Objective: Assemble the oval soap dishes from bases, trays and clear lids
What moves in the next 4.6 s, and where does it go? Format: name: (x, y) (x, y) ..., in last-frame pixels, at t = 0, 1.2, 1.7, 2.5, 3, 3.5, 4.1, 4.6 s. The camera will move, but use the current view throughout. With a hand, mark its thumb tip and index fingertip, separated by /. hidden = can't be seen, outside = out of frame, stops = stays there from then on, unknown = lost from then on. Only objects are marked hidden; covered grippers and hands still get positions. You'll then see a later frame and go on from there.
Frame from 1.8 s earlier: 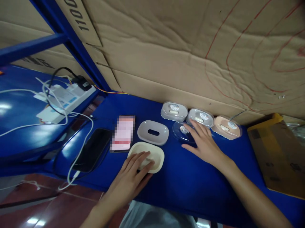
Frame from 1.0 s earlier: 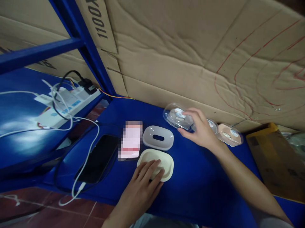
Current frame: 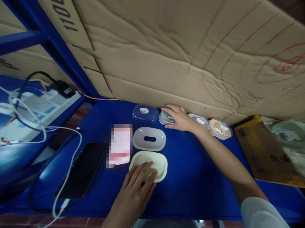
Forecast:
clear oval lid with sticker: (170, 116) (195, 163) (180, 125) (174, 118) stops
grey slotted oval tray: (169, 118) (203, 173) (194, 180) (189, 179) (197, 147) (179, 136) stops
cream oval base: hidden hidden (196, 180) (194, 181) (192, 182) (185, 167) (192, 162) (204, 161)
clear oval lid with sticker: (199, 120) (199, 120) (199, 120) (199, 120) (199, 120) (199, 120) (198, 124) (215, 128)
grey slotted oval tray: (199, 123) (199, 123) (199, 123) (199, 123) (199, 123) (199, 123) (198, 127) (216, 131)
left hand: (151, 180)/(158, 172) (194, 180)/(179, 148) (186, 196)/(171, 161) (185, 197)/(175, 161) (184, 201)/(172, 163) (183, 181)/(164, 153) (181, 175)/(178, 164) (202, 163)/(202, 154)
right hand: (166, 126)/(161, 109) (187, 179)/(178, 150) (173, 136)/(171, 117) (192, 197)/(178, 154) (193, 159)/(192, 139) (181, 138)/(176, 124) (197, 133)/(198, 119) (210, 145)/(209, 120)

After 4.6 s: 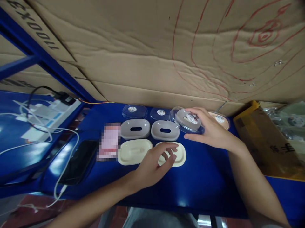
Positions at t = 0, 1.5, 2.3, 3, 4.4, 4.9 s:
grey slotted oval tray: (187, 122) (208, 180) (194, 175) (200, 154) (196, 136) (196, 136)
cream oval base: hidden hidden (189, 173) (219, 187) (202, 159) (202, 159)
clear oval lid with sticker: (219, 120) (219, 120) (219, 120) (219, 120) (219, 120) (212, 120)
peach slotted oval tray: (219, 122) (219, 122) (219, 122) (219, 122) (219, 122) (210, 122)
left hand: (176, 155)/(179, 146) (194, 196)/(221, 171) (201, 208)/(196, 152) (211, 174)/(202, 137) (184, 179)/(191, 168) (178, 165)/(184, 163)
right hand: (184, 137)/(184, 111) (189, 126)/(188, 113) (218, 175)/(199, 160) (245, 200)/(225, 165) (216, 170)/(217, 148) (210, 128)/(214, 111)

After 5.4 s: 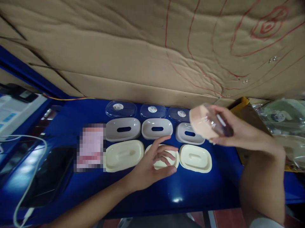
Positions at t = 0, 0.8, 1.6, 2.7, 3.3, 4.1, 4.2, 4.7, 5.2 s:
clear oval lid with sticker: (213, 121) hidden (202, 117) stops
peach slotted oval tray: (206, 122) (171, 155) (169, 151) (218, 126) (217, 137) (214, 133) stops
cream oval base: hidden (172, 156) (171, 153) (170, 156) (173, 157) (180, 168) (180, 169) (232, 164) (224, 158)
left hand: (177, 170)/(172, 137) (178, 180)/(181, 160) (177, 179)/(182, 157) (172, 174)/(168, 138) (174, 173)/(171, 142) (182, 196)/(175, 147) (181, 200)/(176, 149) (165, 182)/(178, 176) (86, 157)/(81, 143)

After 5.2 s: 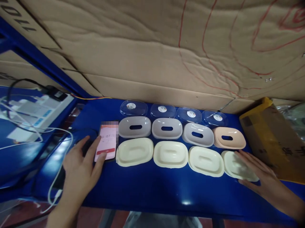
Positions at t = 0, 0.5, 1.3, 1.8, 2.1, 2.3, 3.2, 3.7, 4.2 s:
grey slotted oval tray: (135, 127) (135, 127) (135, 127) (135, 127) (135, 127) (136, 125) (128, 149) (122, 158) (116, 161)
cream oval base: (240, 165) (240, 158) stops
left hand: (104, 150)/(100, 138) (107, 143)/(103, 133) (138, 164)/(142, 158) (144, 175)/(150, 163) (141, 177)/(146, 166) (140, 176)/(145, 166) outside (191, 196)/(186, 198) outside
right hand: (240, 175)/(237, 154) (245, 175)/(237, 157) (201, 164)/(203, 168) (161, 142)/(150, 136) (142, 137)/(136, 121) (143, 136)/(138, 121) (146, 159)/(137, 144) (143, 167)/(134, 145) (135, 124)/(133, 110)

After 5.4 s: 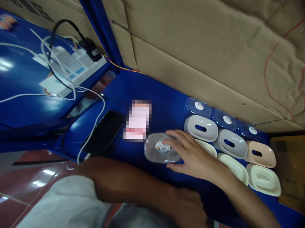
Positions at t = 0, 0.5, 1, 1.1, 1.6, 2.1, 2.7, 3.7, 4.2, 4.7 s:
clear oval lid with sticker: (162, 148) (161, 150) (156, 150) (157, 151) (155, 152) (162, 152) stops
grey slotted oval tray: (201, 128) (201, 128) (201, 128) (201, 128) (201, 128) (201, 128) (202, 127) (199, 153) stops
right hand: (170, 163)/(163, 144) (169, 163)/(160, 142) (151, 170)/(140, 147) (151, 168)/(140, 146) (145, 174)/(139, 144) (201, 116)/(197, 106) (201, 139)/(203, 119) (200, 172)/(200, 143) (197, 119)/(199, 103) (200, 124)/(203, 110)

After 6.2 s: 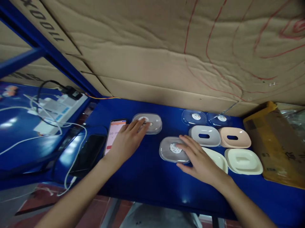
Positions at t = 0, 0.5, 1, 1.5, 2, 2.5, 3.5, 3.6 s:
clear oval lid with sticker: (147, 123) (146, 107) (142, 106) (139, 105) stops
grey slotted oval tray: (148, 125) (146, 109) (143, 108) (139, 107) stops
clear oval lid with sticker: (174, 149) (174, 149) (170, 137) (164, 111) (166, 109) stops
grey slotted oval tray: (174, 151) (174, 151) (170, 140) (163, 114) (166, 112) stops
grey slotted oval tray: (204, 136) (204, 136) (204, 136) (204, 136) (204, 136) (201, 136) (192, 155) (188, 158)
cream oval base: (216, 161) (216, 161) (216, 161) (216, 161) (216, 161) (216, 161) (177, 161) (176, 160)
left hand: (142, 132)/(150, 125) (141, 113)/(146, 106) (137, 114)/(142, 105) (161, 143)/(166, 139) (159, 145)/(164, 143) (184, 182)/(194, 171) (175, 171)/(177, 139) (175, 172)/(175, 137)
right hand: (179, 162)/(175, 146) (178, 162)/(174, 147) (174, 148)/(171, 134) (167, 120)/(166, 109) (188, 125)/(185, 110) (203, 141)/(196, 135) (193, 165)/(190, 139) (188, 169)/(183, 144)

